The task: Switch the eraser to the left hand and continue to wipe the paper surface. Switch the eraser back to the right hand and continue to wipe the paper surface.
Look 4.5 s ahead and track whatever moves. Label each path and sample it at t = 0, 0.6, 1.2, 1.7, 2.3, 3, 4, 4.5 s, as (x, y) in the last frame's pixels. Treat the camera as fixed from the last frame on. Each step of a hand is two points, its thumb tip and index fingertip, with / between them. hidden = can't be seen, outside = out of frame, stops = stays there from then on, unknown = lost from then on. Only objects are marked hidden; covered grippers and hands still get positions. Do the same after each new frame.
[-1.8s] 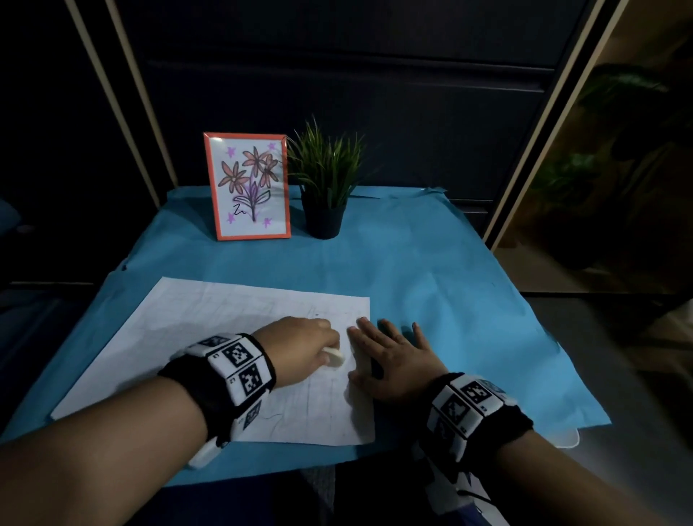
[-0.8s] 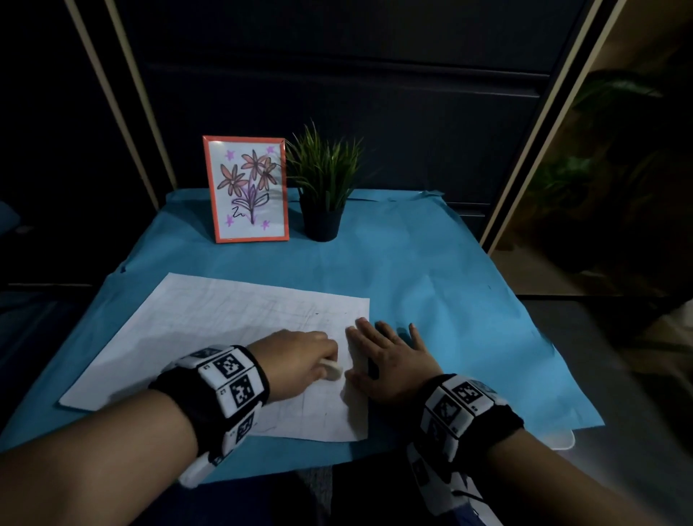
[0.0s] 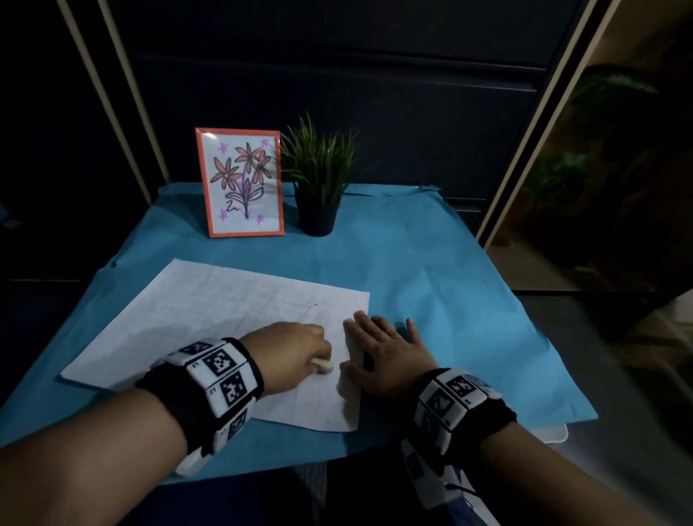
small white eraser: (322, 364) (322, 359) (318, 375) (319, 387) (315, 382) (314, 386) (292, 338) (332, 295)
white paper sheet with pencil marks: (246, 333) (248, 329) (248, 328) (250, 327) (251, 327) (252, 309) (244, 328) (245, 328)
left hand: (329, 360)/(327, 362) (331, 358)/(327, 355) (324, 374)/(327, 370) (320, 383)/(325, 382) (317, 384)/(320, 380) (319, 379)/(330, 378) (300, 341)/(304, 336) (315, 303)/(321, 272)
right hand: (341, 359)/(346, 314) (342, 357)/(348, 314) (342, 357)/(347, 313) (342, 356)/(350, 313) (342, 354)/(350, 312) (335, 369)/(329, 329) (343, 388)/(336, 345) (326, 297)/(341, 300)

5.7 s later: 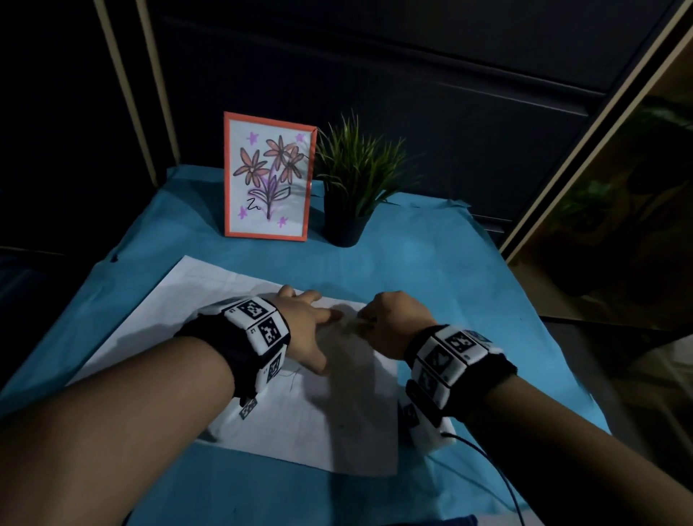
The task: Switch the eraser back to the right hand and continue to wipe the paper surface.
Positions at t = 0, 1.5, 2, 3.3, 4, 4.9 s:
small white eraser: (361, 322) (364, 343) (359, 352) (352, 363) stops
white paper sheet with pencil marks: (265, 350) (264, 361) (262, 360) (260, 364) stops
left hand: (328, 370)/(345, 311) (312, 384)/(318, 314) (310, 386)/(317, 315) (278, 399)/(279, 321) (281, 399)/(276, 321) (277, 406)/(275, 326)
right hand: (356, 324)/(358, 326) (353, 342)/(361, 340) (355, 351)/(357, 352) (347, 366)/(344, 359) (351, 370)/(357, 369) (343, 372)/(343, 360)

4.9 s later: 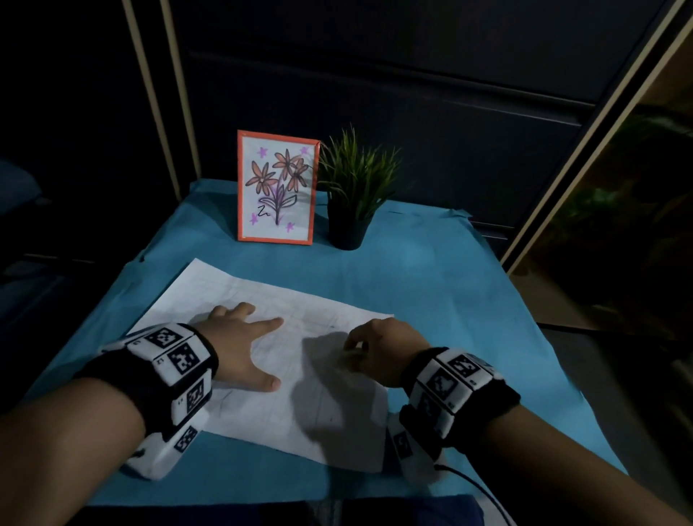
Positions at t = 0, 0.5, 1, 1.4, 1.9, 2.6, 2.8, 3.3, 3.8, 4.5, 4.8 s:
small white eraser: (350, 354) (345, 370) (346, 366) (341, 383) (348, 365) (344, 369) (340, 384) (348, 368) (343, 377) (347, 372) (344, 386)
left hand: (281, 385)/(281, 317) (281, 383)/(282, 313) (286, 402)/(285, 321) (281, 407)/(277, 328) (281, 406)/(278, 326) (282, 404)/(284, 329) (283, 406)/(284, 328) (296, 405)/(299, 332) (294, 409)/(304, 338) stops
right hand: (341, 356)/(342, 348) (342, 374)/(339, 363) (338, 370)/(338, 363) (336, 385)/(336, 378) (340, 371)/(341, 364) (334, 373)/(335, 363) (334, 391)/(334, 376) (344, 374)/(342, 365) (341, 378)/(335, 368) (342, 378)/(338, 367) (341, 392)/(335, 377)

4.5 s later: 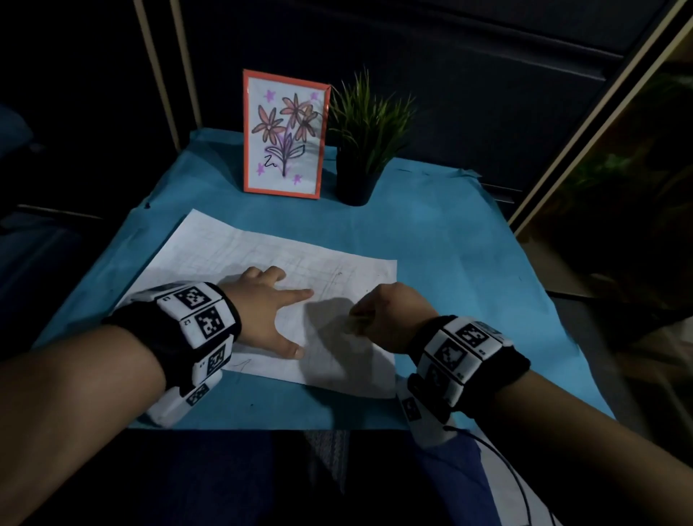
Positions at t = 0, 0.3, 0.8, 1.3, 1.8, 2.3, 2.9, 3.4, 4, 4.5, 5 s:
small white eraser: (356, 321) (352, 334) (353, 336) (353, 344) (356, 330) (354, 336) (351, 342) (345, 366) (357, 346) (370, 294) (368, 279)
left hand: (304, 352)/(313, 288) (304, 353)/(313, 289) (306, 354)/(313, 289) (305, 354)/(312, 288) (306, 354)/(313, 288) (304, 354)/(312, 288) (306, 366)/(311, 290) (305, 367)/(311, 289) (305, 365)/(311, 288) (306, 362)/(312, 289) (319, 325)/(333, 260)
right hand: (351, 327)/(347, 317) (350, 339)/(344, 326) (350, 341)/(343, 332) (354, 346)/(345, 337) (351, 333)/(346, 322) (352, 342)/(348, 339) (347, 344)/(340, 336) (348, 368)/(335, 357) (353, 350)/(352, 347) (366, 297)/(365, 296) (362, 276)/(370, 276)

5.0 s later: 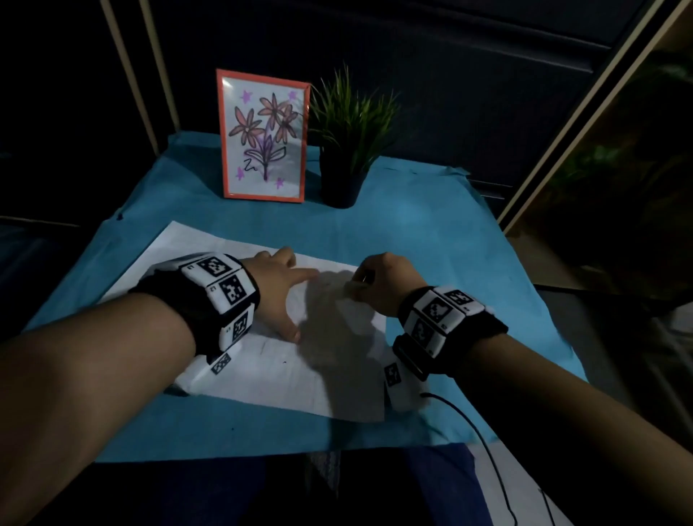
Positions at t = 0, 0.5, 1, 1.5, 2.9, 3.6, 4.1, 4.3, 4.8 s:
small white eraser: (355, 286) (341, 286) (347, 277) (338, 291) (333, 304) (333, 306) (329, 326) (334, 314) (333, 320)
left hand: (304, 338)/(317, 267) (311, 338)/(325, 273) (311, 337)/(326, 270) (312, 340)/(326, 271) (305, 345)/(311, 267) (306, 345)/(310, 268) (303, 358)/(313, 277) (305, 360)/(312, 276) (304, 360)/(302, 276)
right hand: (348, 283)/(357, 282) (335, 285)/(340, 285) (338, 278)/(347, 279) (333, 293)/(338, 295) (325, 306)/(332, 300) (325, 309)/(331, 300) (324, 327)/(334, 334) (326, 321)/(332, 309) (323, 326)/(332, 328)

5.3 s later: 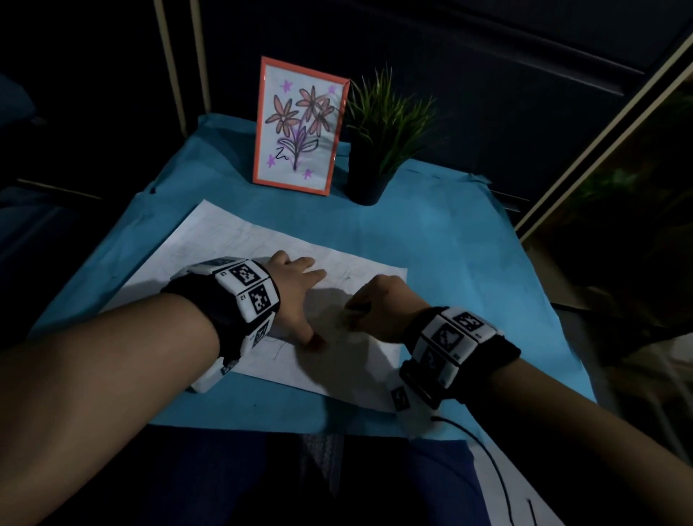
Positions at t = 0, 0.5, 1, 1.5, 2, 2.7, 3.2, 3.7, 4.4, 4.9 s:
small white eraser: (350, 314) (352, 309) (345, 330) (351, 310) (352, 301) (355, 316) (356, 337) (358, 311) (364, 270) (360, 253)
left hand: (326, 347)/(326, 267) (327, 348)/(325, 269) (314, 359)/(322, 274) (319, 355)/(322, 272) (324, 351)/(320, 270) (323, 352)/(318, 269) (323, 353)/(319, 269) (322, 351)/(319, 269) (323, 328)/(323, 275) (319, 327)/(332, 264)
right hand: (342, 317)/(345, 307) (344, 308)/(348, 306) (341, 329)/(340, 321) (345, 312)/(345, 304) (347, 303)/(349, 296) (350, 318)/(350, 307) (358, 340)/(350, 327) (349, 315)/(351, 304) (354, 271)/(362, 270) (355, 253)/(357, 252)

